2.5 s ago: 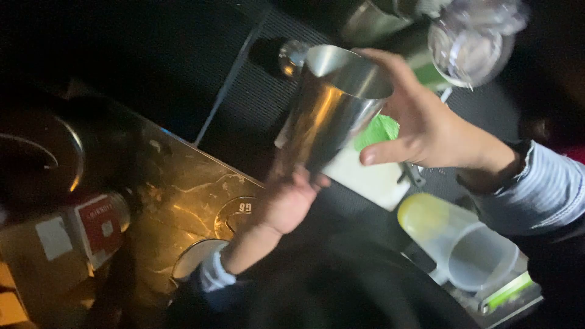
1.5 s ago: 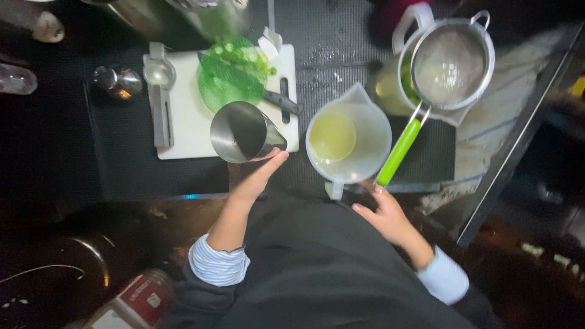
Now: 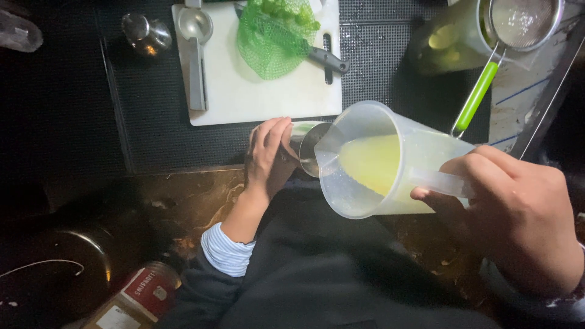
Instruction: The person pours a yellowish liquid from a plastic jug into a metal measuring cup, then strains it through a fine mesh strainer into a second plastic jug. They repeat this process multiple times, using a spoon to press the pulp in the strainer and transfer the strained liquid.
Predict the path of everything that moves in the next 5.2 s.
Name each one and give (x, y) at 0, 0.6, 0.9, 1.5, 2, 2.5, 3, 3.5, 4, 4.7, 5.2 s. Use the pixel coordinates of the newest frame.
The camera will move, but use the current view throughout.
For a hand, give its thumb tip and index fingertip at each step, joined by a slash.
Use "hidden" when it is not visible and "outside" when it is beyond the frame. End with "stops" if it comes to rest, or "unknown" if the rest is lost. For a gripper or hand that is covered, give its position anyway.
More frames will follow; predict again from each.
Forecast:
steel shaker cup: (309, 146) (294, 146) (289, 146) (290, 147) (294, 146) (301, 144) (264, 138) (283, 155) (319, 162) (330, 169) (345, 192)
clear plastic juice jug: (393, 163) (377, 152) (369, 156) (369, 166) (378, 158) (390, 149) (358, 122) (404, 16) stops
mesh strainer with green handle: (514, 32) (514, 32) (514, 32) (514, 32) (514, 32) (514, 32) (514, 32) (514, 32) (538, 14) outside (415, 2)
left hand: (290, 130)/(289, 119) (276, 131)/(271, 123) (271, 131)/(266, 123) (271, 132)/(266, 124) (279, 136)/(269, 124) (289, 134)/(278, 123) (271, 143)/(244, 118) (288, 146)/(278, 132) (337, 153)/(316, 140) (360, 153)/(331, 154) (376, 167)/(342, 166)
right hand: (417, 192)/(454, 180) (407, 187)/(443, 171) (402, 193)/(437, 176) (377, 211)/(412, 186) (359, 195)/(407, 181) (364, 204)/(377, 195) (406, 170)/(418, 156) (411, 63)/(415, 51) (467, 112)/(448, 83) (382, 103)/(373, 85) (437, 145)/(413, 133)

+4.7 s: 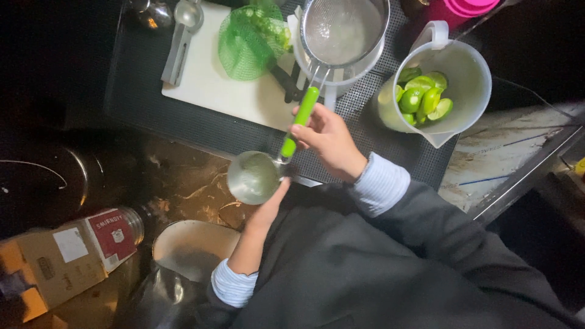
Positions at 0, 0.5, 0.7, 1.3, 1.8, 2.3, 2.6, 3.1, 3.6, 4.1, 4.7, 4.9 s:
steel shaker cup: (254, 177) (249, 200) (231, 185) (273, 65) (303, 34) (300, 32) (302, 31) (297, 31) (299, 30) (298, 31) stops
long bar spoon with fork end: (475, 26) (475, 26) (475, 26) (466, 59) (516, 45) (499, 31) (498, 37) (499, 35) (478, 55) (486, 53) (479, 54) (466, 55)
left hand: (285, 174)/(264, 166) (286, 190)/(261, 177) (234, 154)/(233, 143) (284, 97)/(253, 69) (287, 72)/(272, 26) (259, 62)/(268, 20) (256, 59)/(266, 25) (255, 63)/(266, 29) (255, 60)/(266, 20) (254, 59)/(266, 22) (256, 65)/(267, 22) (256, 66)/(268, 21)
right hand: (289, 130)/(292, 113) (310, 182)/(299, 165) (439, 128)/(436, 125) (439, 66)/(440, 67) outside/(567, 61) (524, 42)/(498, 44) (503, 44)/(482, 46) (488, 41)/(474, 43) (454, 55)/(442, 57) (457, 51)/(446, 58) (452, 55)/(438, 60) (444, 55)/(432, 61)

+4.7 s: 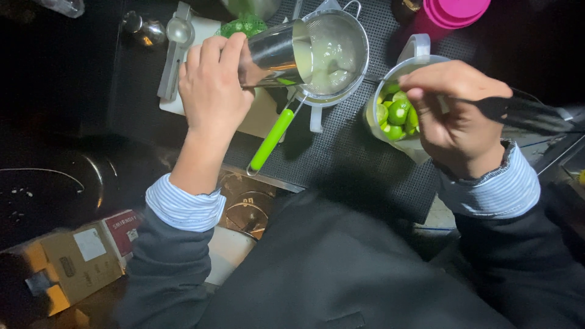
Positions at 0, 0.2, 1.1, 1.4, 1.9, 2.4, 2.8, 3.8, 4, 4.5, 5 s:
steel shaker cup: (276, 56) (275, 57) (270, 57) (268, 58) (272, 53) (279, 47) (275, 49) (236, 118) (238, 115) (238, 106) (223, 112)
mesh strainer with green handle: (323, 69) (323, 69) (323, 69) (323, 69) (323, 69) (323, 69) (323, 69) (323, 69) (323, 69) (323, 69) (302, 82)
long bar spoon with fork end: (430, 90) (418, 89) (414, 103) (409, 111) (393, 114) (388, 121) (409, 121) (374, 120) (384, 115) (403, 109) (401, 107)
left hand: (235, 87)/(240, 47) (235, 87)/(241, 46) (222, 79)/(234, 36) (221, 74)/(235, 35) (222, 60)/(238, 27) (234, 28)/(249, 13) (250, 86)/(240, 33) (262, 133)/(234, 122) (261, 129)/(234, 119) (266, 130)/(224, 118) (250, 153)/(265, 140)
right hand: (410, 86)/(400, 89) (403, 85)/(394, 89) (394, 101)/(388, 96) (390, 111)/(383, 106) (382, 114)/(375, 110) (380, 121)/(372, 117) (396, 116)/(389, 115) (373, 114)/(366, 120) (376, 113)/(372, 118) (402, 107)/(397, 109) (402, 99)/(394, 104)

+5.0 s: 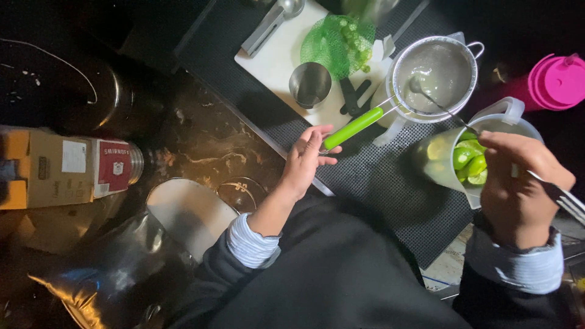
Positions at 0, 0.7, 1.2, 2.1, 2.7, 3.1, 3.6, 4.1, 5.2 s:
clear plastic juice jug: (420, 93) (420, 93) (416, 110) (388, 131) stops
mesh strainer with green handle: (421, 87) (418, 97) (418, 97) (377, 130) (374, 130) (373, 131) (374, 130) stops
long bar spoon with fork end: (494, 146) (507, 148) (497, 157) (472, 178) (468, 178) (475, 174) (471, 175) (476, 180) (476, 183)
left hand: (320, 133)/(331, 129) (379, 154)/(370, 129) (386, 159)/(377, 158) (307, 170)/(308, 145) (303, 155)/(310, 147) stops
right hand: (498, 140)/(488, 141) (503, 142)/(493, 139) (509, 157)/(498, 158) (482, 177)/(471, 177) (481, 179)/(470, 177) (482, 173)/(473, 172) (482, 172)/(471, 174) (488, 181)/(475, 176) (485, 181)/(471, 177)

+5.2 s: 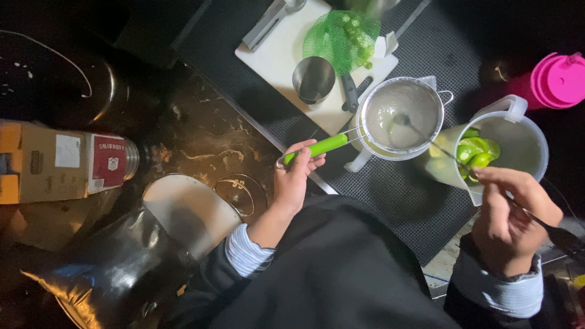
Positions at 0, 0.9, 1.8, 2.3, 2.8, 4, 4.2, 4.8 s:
clear plastic juice jug: (395, 128) (395, 128) (395, 128) (395, 128) (395, 128) (412, 131) (396, 126) (371, 103)
mesh strainer with green handle: (389, 120) (390, 119) (389, 119) (390, 119) (388, 122) (329, 49) (317, 48) (308, 35)
long bar spoon with fork end: (483, 179) (482, 180) (490, 186) (567, 174) (516, 209) stops
left hand: (306, 149)/(313, 142) (305, 149)/(314, 142) (304, 152)/(311, 144) (303, 149)/(312, 142) (299, 152)/(312, 145) (217, 123)/(240, 106) (208, 123)/(232, 106) (187, 111)/(211, 92)
right hand: (491, 178)/(477, 173) (490, 189)/(477, 176) (482, 184)/(470, 177) outside/(583, 183) (522, 234)/outside (412, 175)/(414, 188) (408, 165)/(417, 179) (401, 113)/(436, 117)

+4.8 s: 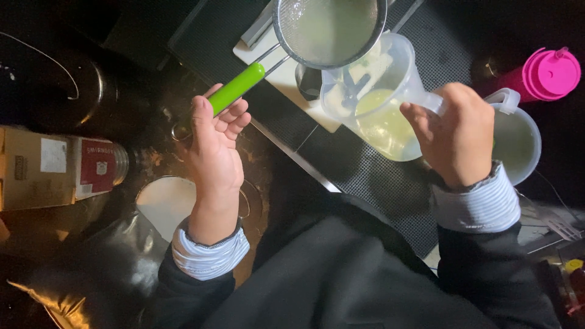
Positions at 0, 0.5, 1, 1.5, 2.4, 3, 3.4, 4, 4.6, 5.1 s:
clear plastic juice jug: (379, 96) (378, 95) (377, 92) (375, 93) (370, 85) (368, 84) (367, 83) (370, 76) (369, 72) (374, 67)
mesh strainer with green handle: (317, 29) (315, 28) (315, 29) (312, 31) (306, 24) (307, 20) (309, 16) outside stops
left hand: (198, 105)/(219, 87) (199, 102)/(220, 87) (201, 102)/(219, 87) (197, 103)/(216, 88) (190, 101)/(208, 86) (186, 98)/(206, 82) (178, 93)/(198, 77) (153, 76)/(183, 59) (146, 77)/(178, 60) (147, 78)/(178, 61)
right hand: (405, 106)/(439, 110) (391, 86)/(432, 88) (381, 79)/(423, 75) (376, 73)/(416, 68) (368, 66)/(407, 52) (363, 61)/(402, 46) (360, 59)/(400, 46) (355, 56)/(389, 28) (357, 50)/(372, 1) (354, 55)/(382, 21)

